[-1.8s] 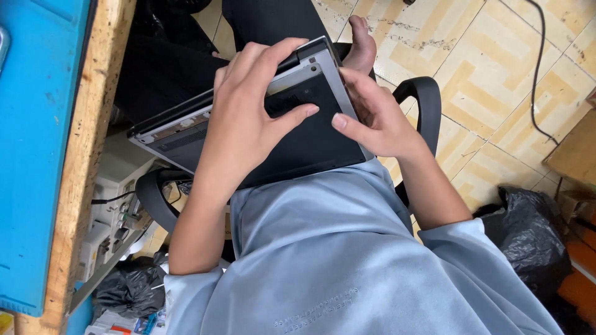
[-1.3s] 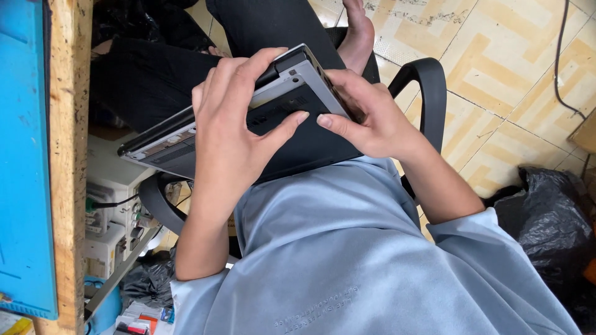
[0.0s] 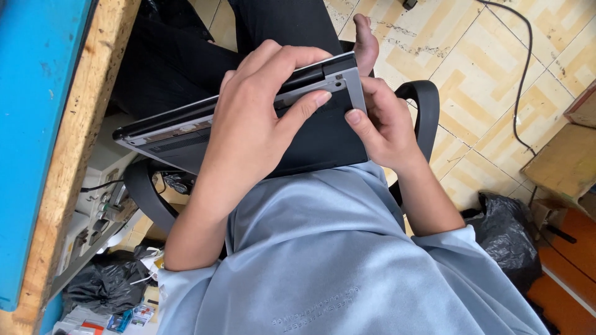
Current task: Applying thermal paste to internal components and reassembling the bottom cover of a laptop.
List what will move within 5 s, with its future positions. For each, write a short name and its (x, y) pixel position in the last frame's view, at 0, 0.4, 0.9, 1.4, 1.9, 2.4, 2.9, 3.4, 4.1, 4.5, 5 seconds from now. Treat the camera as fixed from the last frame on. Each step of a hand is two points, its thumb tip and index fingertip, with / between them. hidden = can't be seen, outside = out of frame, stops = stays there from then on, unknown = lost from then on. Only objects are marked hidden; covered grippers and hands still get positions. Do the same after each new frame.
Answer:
silver laptop with black bottom cover: (261, 126) (272, 133) (281, 120) (279, 116) (366, 120) (401, 117) (449, 122) (544, 108) outside outside outside
left hand: (326, 91)/(326, 58) (344, 93)/(334, 50) (309, 78)/(283, 35) (172, 108)/(186, 118) (239, 81)/(231, 112) (304, 53)/(283, 82) (380, 101)/(383, 10) (475, 110)/(469, 46) outside outside outside
right hand: (352, 113)/(348, 84) (368, 108)/(370, 90) (354, 91)/(363, 71) (380, 72)/(380, 58) (499, 84)/(490, 61) (521, 105)/(506, 90) (526, 153)/(508, 137) outside outside outside outside

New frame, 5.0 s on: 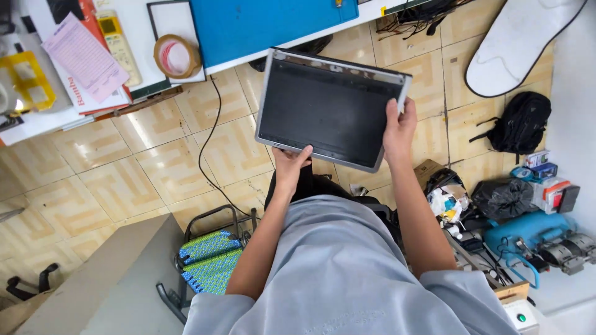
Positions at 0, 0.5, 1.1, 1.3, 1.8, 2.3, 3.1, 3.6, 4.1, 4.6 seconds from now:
silver laptop with black bottom cover: (331, 110) (280, 41) (271, 40) (274, 41) (276, 32) (265, 33) (262, 21) (263, 24) (283, 18) (283, 18)
roll of brown packing tape: (177, 57) (177, 57) (177, 57) (177, 57) (177, 57) (177, 57) (177, 57) (177, 57) (181, 52) (160, 61)
white panel with black frame: (174, 33) (174, 33) (174, 33) (174, 33) (174, 33) (174, 33) (174, 33) (174, 33) (174, 33) (163, 45)
left hand: (312, 144)/(288, 139) (280, 68)/(259, 75) (274, 56)/(255, 66) (276, 53)/(257, 64) (269, 46)/(267, 71) (259, 3)/outside outside outside (206, 37)/(156, 29) (179, 50)/(128, 45)
right hand: (396, 99)/(395, 96) outside outside outside outside (290, 11)/outside outside outside outside outside

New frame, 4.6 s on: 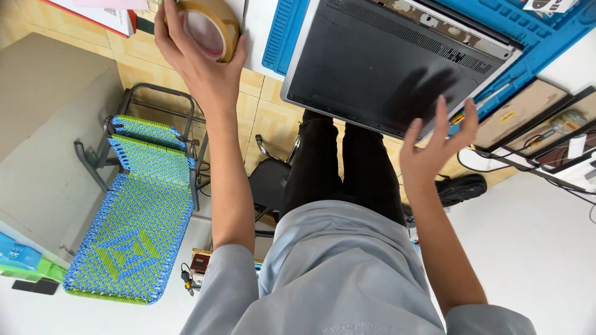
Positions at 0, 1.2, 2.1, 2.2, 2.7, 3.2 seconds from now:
silver laptop with black bottom cover: (391, 65) (379, 60) (392, 72) stops
white panel with black frame: (223, 7) outside stops
left hand: (243, 31)/(169, 5) (365, 54)/(353, 8) (363, 55)/(351, 10) (363, 55)/(352, 10) (357, 53)/(346, 11) (374, 67)/(358, 13)
right hand: (422, 117)/(441, 99) (368, 111)/(399, 87) (378, 131)/(397, 112) (379, 133)/(397, 114) (395, 130)/(408, 114) (401, 75)/(432, 51)

